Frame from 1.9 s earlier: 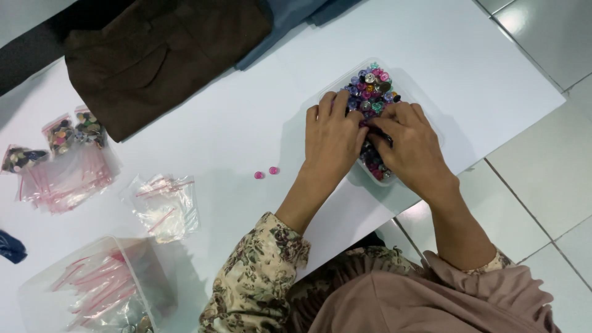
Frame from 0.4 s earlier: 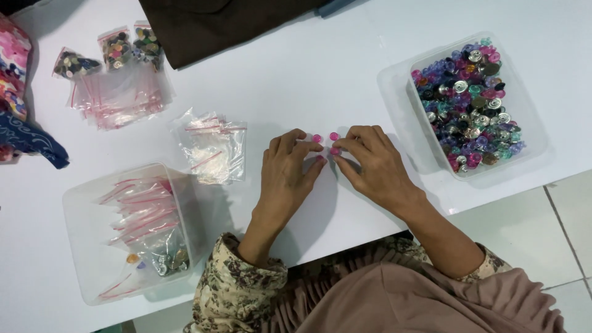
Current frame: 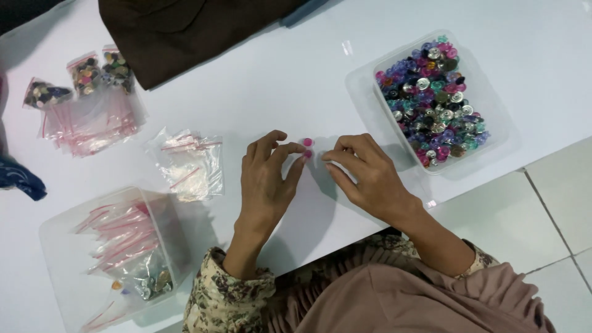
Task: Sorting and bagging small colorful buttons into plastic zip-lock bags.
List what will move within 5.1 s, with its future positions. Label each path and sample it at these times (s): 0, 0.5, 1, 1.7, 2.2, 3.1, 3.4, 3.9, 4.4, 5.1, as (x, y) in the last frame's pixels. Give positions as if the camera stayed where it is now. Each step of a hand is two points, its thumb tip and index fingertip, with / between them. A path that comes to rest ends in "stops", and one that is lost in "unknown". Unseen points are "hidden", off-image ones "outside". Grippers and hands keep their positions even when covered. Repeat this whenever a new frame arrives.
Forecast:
pink button: hidden hidden hidden (337, 180) (317, 176) (318, 177) (318, 177) (318, 177) (318, 177) hidden
pink button: hidden hidden hidden hidden hidden hidden hidden (375, 173) (321, 199) (320, 201)
left hand: (302, 159)/(300, 150) (424, 152)/(420, 159) (420, 140)/(420, 151) (303, 185)/(299, 178) (307, 184)/(299, 177) (417, 148)/(419, 160) (415, 144)/(417, 156) (337, 176)/(328, 179) (308, 204)/(301, 203) (362, 78)/(373, 92)
right hand: (330, 161)/(323, 157) (448, 155)/(451, 138) (446, 149)/(451, 141) (336, 179)/(332, 174) (319, 180)/(316, 172) (442, 146)/(442, 137) (438, 148)/(446, 135) (375, 173)/(379, 165) (322, 199)/(324, 194) (404, 80)/(402, 73)

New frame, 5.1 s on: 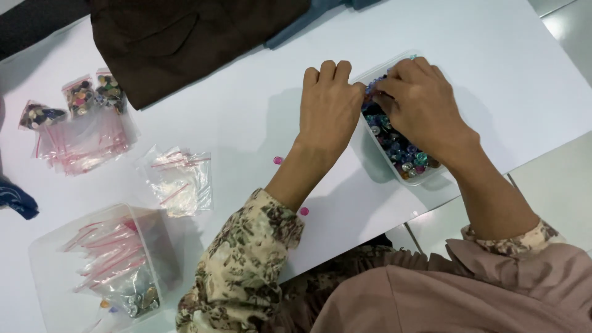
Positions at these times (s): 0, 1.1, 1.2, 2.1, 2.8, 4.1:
pink button: hidden hidden hidden hidden (435, 125) (291, 140)
left hand: (339, 93)/(350, 106) (356, 96)/(358, 90) (357, 90)/(359, 89) (373, 73)/(390, 69) (418, 85)/(414, 80) (272, 153)/(268, 143)
right hand: (379, 94)/(376, 88) (379, 93)/(382, 95) (380, 97)/(384, 95) (409, 127)/(408, 111) (442, 129)/(442, 116) (289, 142)/(284, 137)

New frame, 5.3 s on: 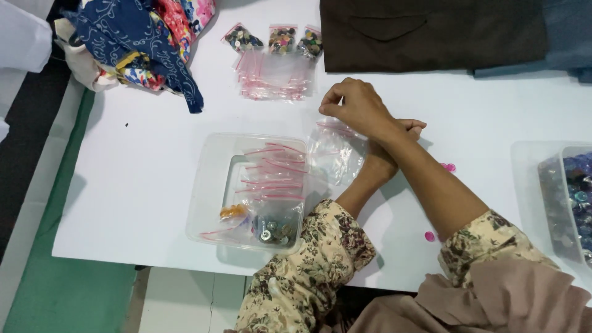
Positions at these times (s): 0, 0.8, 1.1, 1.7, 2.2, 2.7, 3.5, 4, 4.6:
pink button: hidden hidden hidden hidden hidden hidden (442, 163) (468, 143) hidden
small clear zip-lock bag: (337, 137) (417, 131) (427, 147) (431, 149) (441, 153) (432, 157) (425, 139) (432, 144) (433, 149)
left hand: (402, 136)/(402, 140) (424, 126)/(427, 120) (433, 144)/(433, 141) (426, 143)/(423, 143) (449, 163)/(459, 126) (443, 175)/(454, 144) (435, 156)/(438, 121) (446, 166)/(447, 127) (448, 173)/(451, 133)
right hand: (322, 110)/(325, 106) (430, 162)/(432, 159) (452, 156)/(457, 141) (429, 162)/(444, 146) (443, 159)/(446, 160) (448, 165)/(439, 157) (440, 165)/(440, 159) (464, 148)/(468, 136) (464, 154)/(466, 139)

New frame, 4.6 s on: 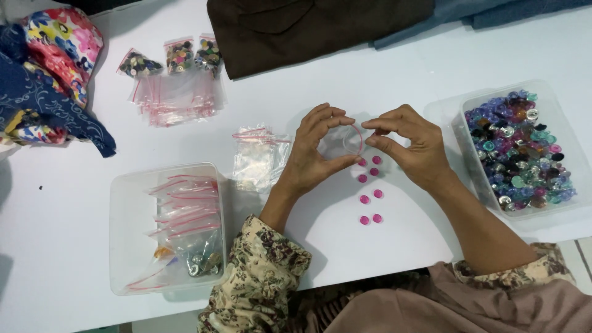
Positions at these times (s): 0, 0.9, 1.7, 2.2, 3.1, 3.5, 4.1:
pink button: (362, 162) (364, 162) (372, 133) hidden hidden hidden hidden
pink button: (363, 178) (363, 178) (363, 178) (363, 178) (363, 178) (364, 167) (374, 142)
small clear zip-lock bag: (340, 141) (331, 129) (341, 139) (342, 143) (317, 129) (332, 130) (345, 145)
left hand: (361, 160)/(351, 121) (349, 143)/(331, 107) (361, 154)/(349, 118) (363, 157)/(352, 120) (318, 125)/(310, 99) (344, 140)/(328, 110) (363, 159)/(351, 125)
right hand: (368, 140)/(365, 124) (368, 165)/(360, 156) (372, 135)/(368, 123) (372, 137)/(368, 124) (367, 188)/(355, 179) (366, 175)/(357, 168) (369, 146)/(368, 135)

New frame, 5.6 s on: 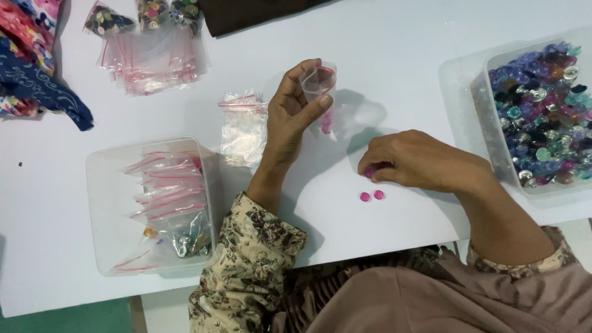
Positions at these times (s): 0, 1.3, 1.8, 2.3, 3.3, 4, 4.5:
pink button: (369, 172) (386, 117) hidden hidden hidden hidden hidden
pink button: (364, 197) (364, 197) (364, 197) (365, 187) (387, 111) hidden hidden
small clear zip-lock bag: (321, 94) (350, 120) (334, 95) (329, 93) (354, 118) (345, 112) (347, 115)
left hand: (328, 100)/(317, 65) (375, 137)/(364, 95) (347, 111)/(324, 65) (344, 110)/(319, 65) (376, 137)/(365, 93) (345, 109)/(355, 77) (323, 90)/(365, 78)
right hand: (371, 178)/(365, 177) (376, 122)/(373, 104) (367, 192)/(359, 179) (368, 193)/(363, 190) (384, 115)/(386, 102) (388, 105)/(387, 85) (355, 128)/(363, 110)

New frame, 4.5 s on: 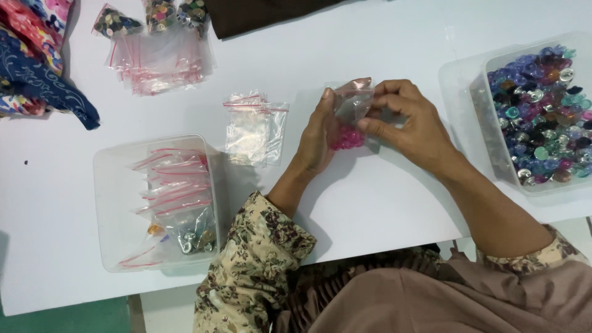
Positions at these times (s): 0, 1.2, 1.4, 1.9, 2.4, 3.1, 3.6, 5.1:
small clear zip-lock bag: (351, 115) (387, 95) (387, 97) (376, 93) (364, 91) (378, 91) (367, 90) (382, 94)
left hand: (328, 89)/(369, 78) (371, 128)/(367, 91) (377, 135)/(374, 108) (369, 116)/(367, 103) (360, 108)/(359, 106) (369, 114)/(368, 106) (364, 108)/(362, 107) (368, 110)/(366, 110)
right hand: (358, 127)/(366, 110) (366, 115)/(370, 107) (371, 111)/(376, 110) (368, 109)/(372, 109) (373, 104)/(378, 105) (371, 106)/(377, 108) (368, 106)/(370, 107) (374, 107)/(377, 109)

